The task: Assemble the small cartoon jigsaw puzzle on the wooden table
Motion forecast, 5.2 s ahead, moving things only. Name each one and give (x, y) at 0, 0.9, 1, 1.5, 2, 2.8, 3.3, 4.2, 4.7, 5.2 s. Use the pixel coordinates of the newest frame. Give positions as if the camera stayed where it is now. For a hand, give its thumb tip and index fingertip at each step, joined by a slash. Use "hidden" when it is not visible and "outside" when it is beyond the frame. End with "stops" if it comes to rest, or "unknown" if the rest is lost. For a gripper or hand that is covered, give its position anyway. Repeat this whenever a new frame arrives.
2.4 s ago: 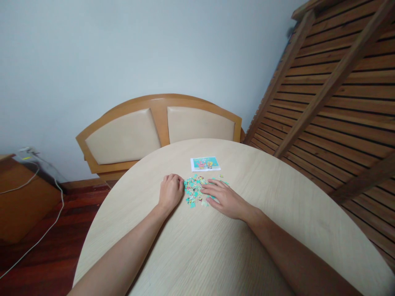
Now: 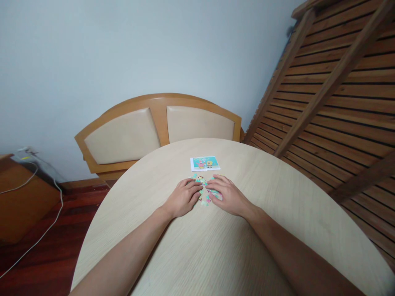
left hand: (200, 194)/(206, 188) (200, 194)/(206, 191) (200, 193)/(205, 191) (200, 194)/(205, 192) (191, 189)/(196, 187) (193, 188)/(198, 187) (193, 186)/(193, 185) (191, 184)/(193, 184) (191, 193)/(193, 195) (189, 195)/(192, 197)
right hand: (211, 195)/(205, 189) (211, 198)/(204, 187) (211, 198)/(204, 187) (212, 195)/(204, 194) (211, 196)/(204, 191) (206, 206)/(195, 193) (204, 208)/(197, 193) (203, 212)/(193, 201) (200, 211)/(191, 202) (201, 212)/(191, 206)

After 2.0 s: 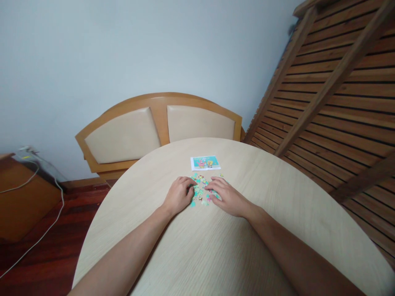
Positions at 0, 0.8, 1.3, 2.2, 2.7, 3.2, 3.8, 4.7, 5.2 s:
left hand: (191, 188)/(196, 187) (193, 187)/(198, 186) (193, 186)/(193, 184) (191, 183)/(194, 183) (191, 192)/(193, 194) (190, 195)/(192, 197) (185, 194)/(189, 196) (187, 194)/(188, 198) (186, 190)/(188, 189)
right hand: (211, 196)/(204, 190) (206, 205)/(195, 193) (204, 207)/(198, 193) (204, 211)/(193, 201) (200, 211)/(191, 201) (201, 212)/(192, 206) (201, 212)/(191, 202) (204, 205)/(195, 200) (212, 190)/(209, 180)

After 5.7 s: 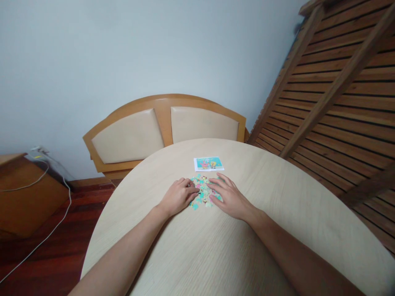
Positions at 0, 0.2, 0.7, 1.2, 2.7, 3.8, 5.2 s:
left hand: (198, 195)/(201, 192) (199, 194)/(201, 193) (198, 193)/(197, 193) (200, 194)/(198, 193) (191, 187)/(193, 187) (188, 184)/(191, 186) (208, 208)/(210, 209)
right hand: (211, 196)/(206, 186) (209, 203)/(202, 195) (209, 203)/(202, 197) (209, 200)/(204, 191) (209, 206)/(201, 192) (220, 191)/(212, 183) (223, 203)/(218, 203)

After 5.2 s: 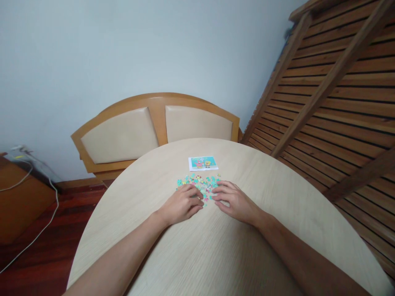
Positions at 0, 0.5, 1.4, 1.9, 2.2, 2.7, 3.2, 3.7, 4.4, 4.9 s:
pale green puzzle piece: hidden (208, 209) hidden hidden hidden (209, 211) (209, 211) (209, 211) (210, 213) (216, 224)
left hand: (203, 207)/(204, 207) (203, 206)/(206, 208) (203, 227)/(206, 226) (201, 215)/(207, 216) (201, 213)/(204, 213) (201, 215)/(204, 214) (202, 216)/(208, 208) (202, 222)/(203, 219) (204, 221)/(205, 220) (201, 213)/(200, 212)
right hand: (217, 202)/(212, 202) (212, 213)/(209, 218) (209, 211)/(202, 209) (211, 208)/(205, 204) (211, 212)/(202, 205) (213, 208)/(205, 206) (214, 211)/(207, 207) (218, 209)/(215, 209) (212, 214)/(209, 212) (217, 223)/(213, 227)

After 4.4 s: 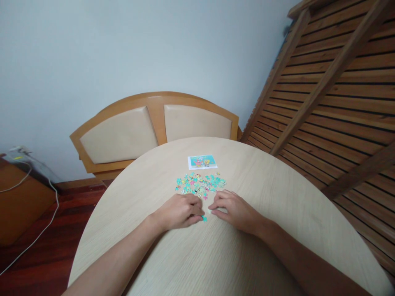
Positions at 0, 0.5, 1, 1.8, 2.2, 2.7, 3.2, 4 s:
pale green puzzle piece: (210, 211) (215, 222) (216, 225) (207, 234) stops
teal puzzle piece: (204, 219) (202, 211) (203, 212) (204, 211) (204, 212) (203, 211) (207, 211) (215, 206)
left hand: (203, 219)/(204, 218) (201, 211)/(200, 211) (201, 212)/(201, 211) (202, 212)/(201, 210) (202, 211)/(202, 210) (195, 204)/(197, 204) (195, 205)/(195, 207) (184, 201)/(186, 198)
right hand: (212, 212)/(209, 211) (217, 221)/(213, 225) (221, 224)/(212, 220) (209, 230)/(204, 235) (210, 224)/(204, 227) (211, 216)/(201, 209) (212, 215)/(205, 212) (219, 198)/(216, 196)

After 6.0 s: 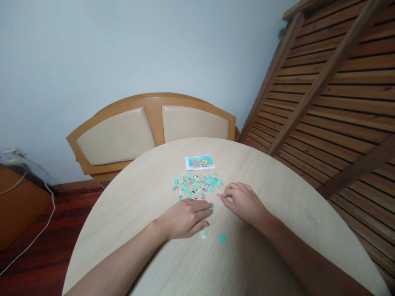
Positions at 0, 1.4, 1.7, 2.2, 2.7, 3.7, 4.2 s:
teal puzzle piece: (212, 208) (212, 208) (212, 208) (212, 208) (212, 208) (218, 202) (218, 202)
pink puzzle piece: (220, 196) (229, 191) hidden hidden hidden hidden hidden
light blue puzzle piece: hidden (220, 187) (219, 191) (213, 201) (209, 204) (207, 210) hidden
left hand: (207, 224)/(215, 214) (201, 210)/(206, 200) (202, 213)/(209, 203) (203, 215)/(212, 212) (199, 210)/(208, 208) (199, 214)/(209, 214) (203, 218)/(210, 215)
right hand: (222, 196)/(223, 200) (224, 188)/(219, 186) (221, 192)/(219, 191) (217, 200)/(215, 202) (212, 204)/(210, 205) (220, 197)/(219, 199) (214, 202)/(209, 190)

